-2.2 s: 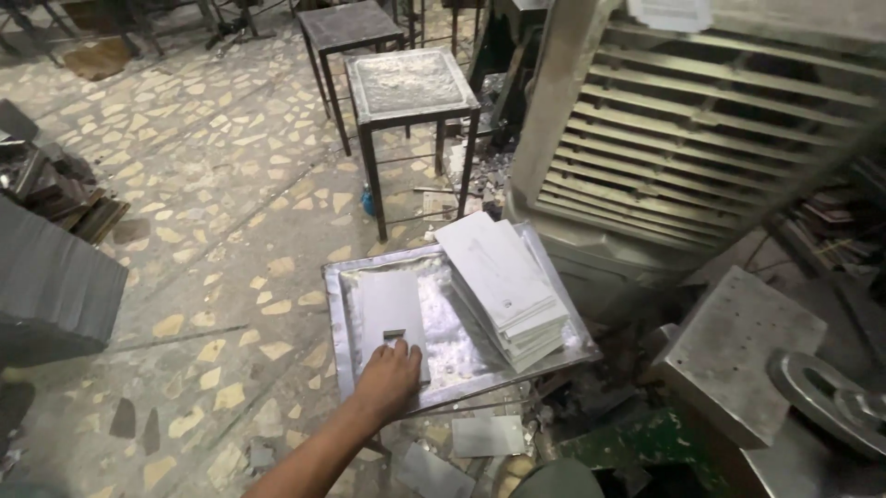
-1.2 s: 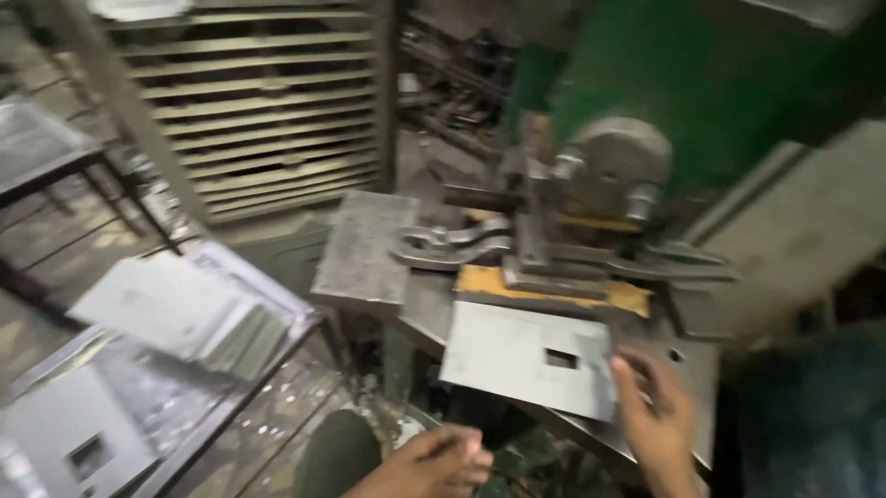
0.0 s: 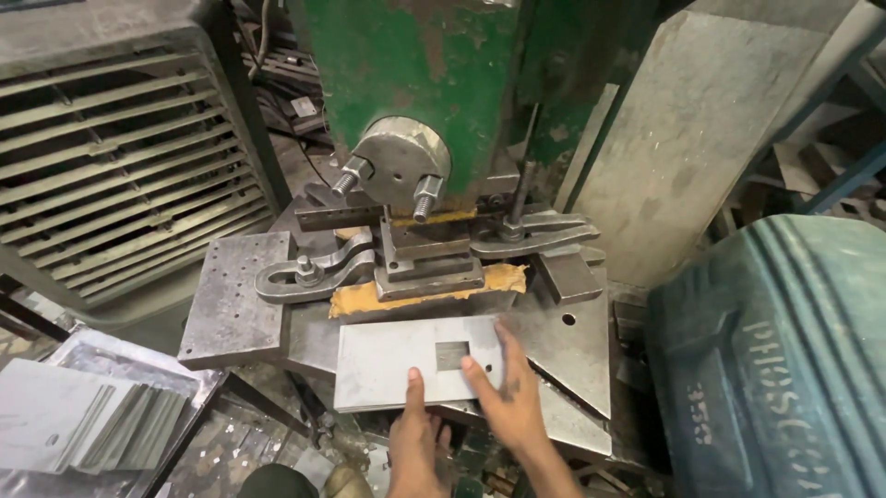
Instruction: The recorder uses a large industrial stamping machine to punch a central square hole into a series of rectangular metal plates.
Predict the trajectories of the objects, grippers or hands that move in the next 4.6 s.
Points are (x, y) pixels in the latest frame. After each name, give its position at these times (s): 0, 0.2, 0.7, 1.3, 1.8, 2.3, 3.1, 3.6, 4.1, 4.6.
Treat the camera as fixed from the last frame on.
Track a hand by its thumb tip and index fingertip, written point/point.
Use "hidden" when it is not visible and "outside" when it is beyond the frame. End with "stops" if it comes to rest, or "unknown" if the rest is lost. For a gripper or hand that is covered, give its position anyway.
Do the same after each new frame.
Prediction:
stack of metal plates with square holes: (419, 361) (402, 374) (389, 405) (383, 412) (375, 403) (238, 475) (62, 496) outside outside outside
left hand: (413, 372)/(434, 383) (395, 375)/(434, 375) (380, 398)/(406, 407) (371, 408)/(393, 422) (354, 414)/(364, 424) unknown
right hand: (467, 361)/(498, 325) (449, 398)/(490, 357) (456, 408)/(472, 374) (446, 407)/(460, 408) (400, 436)/(398, 435) (256, 458)/(269, 458) outside/(135, 444) (97, 478)/(110, 445) (129, 467)/(139, 431) outside/(261, 484)

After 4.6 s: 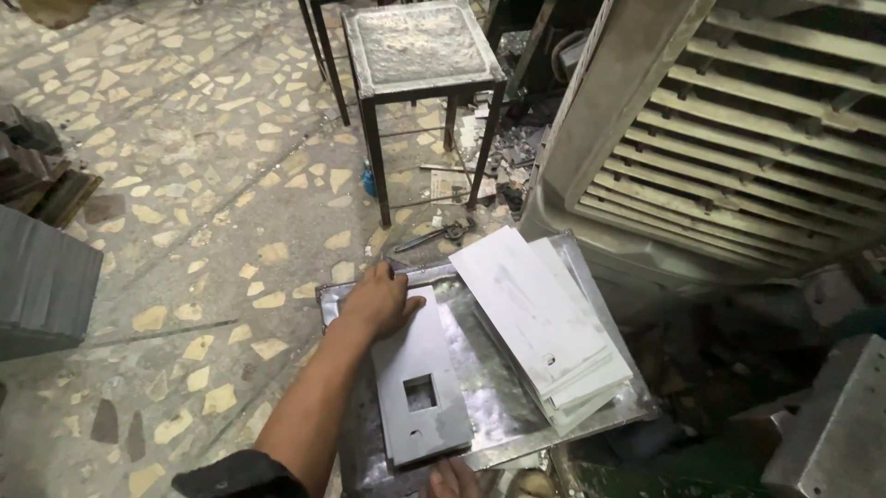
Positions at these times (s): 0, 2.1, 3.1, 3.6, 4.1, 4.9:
stack of metal plates with square holes: (415, 373) (412, 355) stops
stack of blank metal plates: (534, 317) (550, 332) (559, 375) (553, 442) outside outside
left hand: (423, 302)/(400, 286) (535, 287)/(487, 238) (537, 343)/(477, 318) (510, 369)/(469, 383) (686, 421)/(607, 408) (790, 354)/(668, 317)

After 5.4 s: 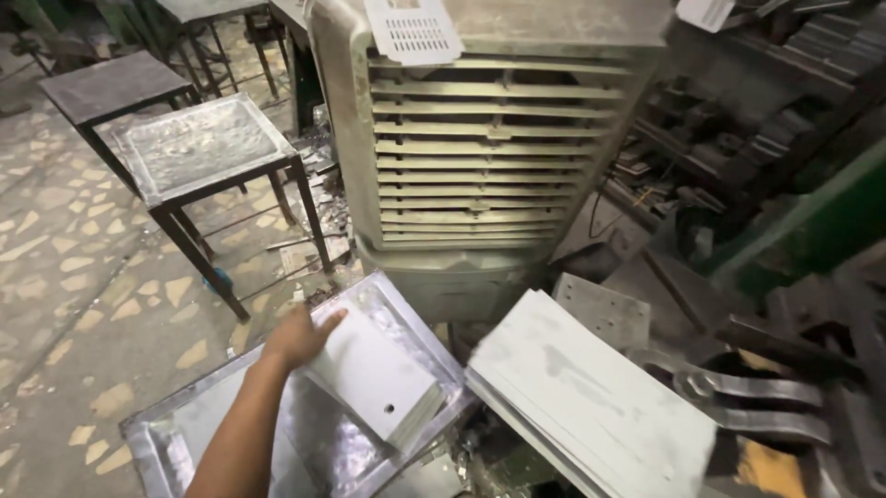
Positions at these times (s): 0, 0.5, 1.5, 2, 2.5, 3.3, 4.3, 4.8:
stack of blank metal plates: (371, 367) (382, 379) (402, 432) (462, 428) (579, 421) (563, 344) (592, 359) (592, 359)
rectangular metal plate: hidden hidden hidden hidden hidden (566, 329) (804, 454) (770, 383)
left hand: (343, 310)/(307, 317) (374, 319)/(328, 316) (376, 380)/(338, 394) unknown

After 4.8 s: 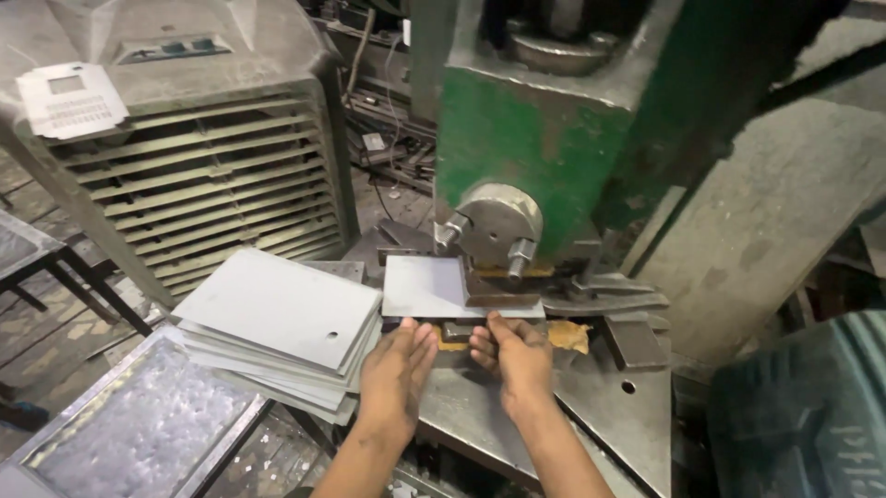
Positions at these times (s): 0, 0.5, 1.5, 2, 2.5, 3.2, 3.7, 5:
rectangular metal plate: (457, 288) (459, 292) (462, 292) (463, 293) (476, 324) (521, 409) (504, 418) (504, 418)
rectangular metal plate: (277, 307) (277, 307) (277, 307) (277, 307) (277, 307) (287, 303) (458, 343) (467, 299)
left hand: (405, 329)/(416, 324) (406, 314)/(417, 320) (404, 311)/(417, 317) (404, 311)/(417, 318) (414, 357)/(426, 361) (330, 298)/(301, 270) (442, 408)/(466, 422) (406, 311)/(423, 315)
right hand: (495, 314)/(491, 323) (504, 319)/(500, 328) (519, 320)/(514, 331) (519, 321)/(512, 332) (520, 338)/(514, 337) (526, 428)/(521, 453) (518, 378)/(515, 379) (513, 317)/(512, 328)

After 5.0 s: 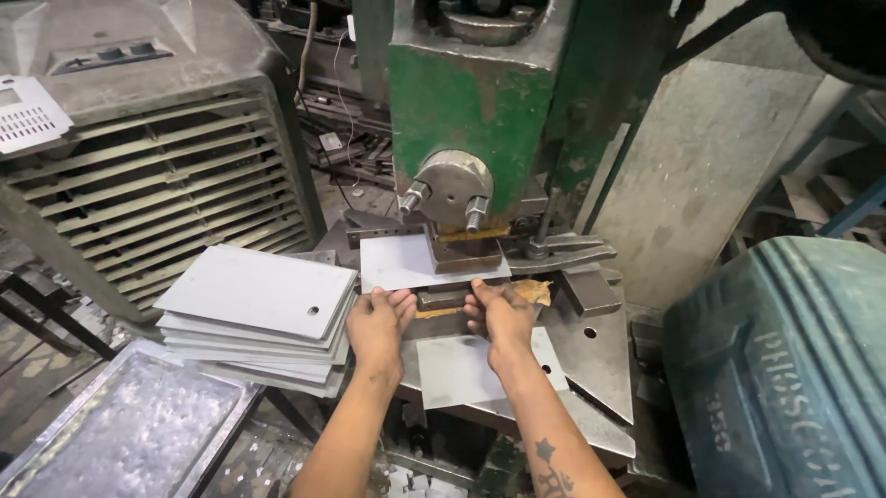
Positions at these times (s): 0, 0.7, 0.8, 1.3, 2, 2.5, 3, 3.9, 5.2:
rectangular metal plate: (431, 261) (433, 263) (432, 262) (454, 315) (475, 374) stops
rectangular metal plate: (256, 290) (256, 290) (256, 290) (256, 290) (274, 300) (422, 304) (430, 281) (430, 266) (431, 266)
left hand: (377, 287)/(394, 290) (377, 286)/(396, 290) (378, 285)/(395, 288) (390, 361)/(405, 370) (328, 281)/(293, 265) (426, 345)/(446, 365) (383, 318)/(397, 314) (379, 294)/(399, 295) (378, 293)/(389, 294)
right hand: (477, 280)/(478, 291) (479, 283)/(480, 294) (481, 283)/(482, 295) (486, 334)/(481, 332) (453, 389)/(449, 396) (476, 319)/(466, 321) (476, 294)/(476, 297) (477, 287)/(480, 295) (483, 284)/(482, 294)

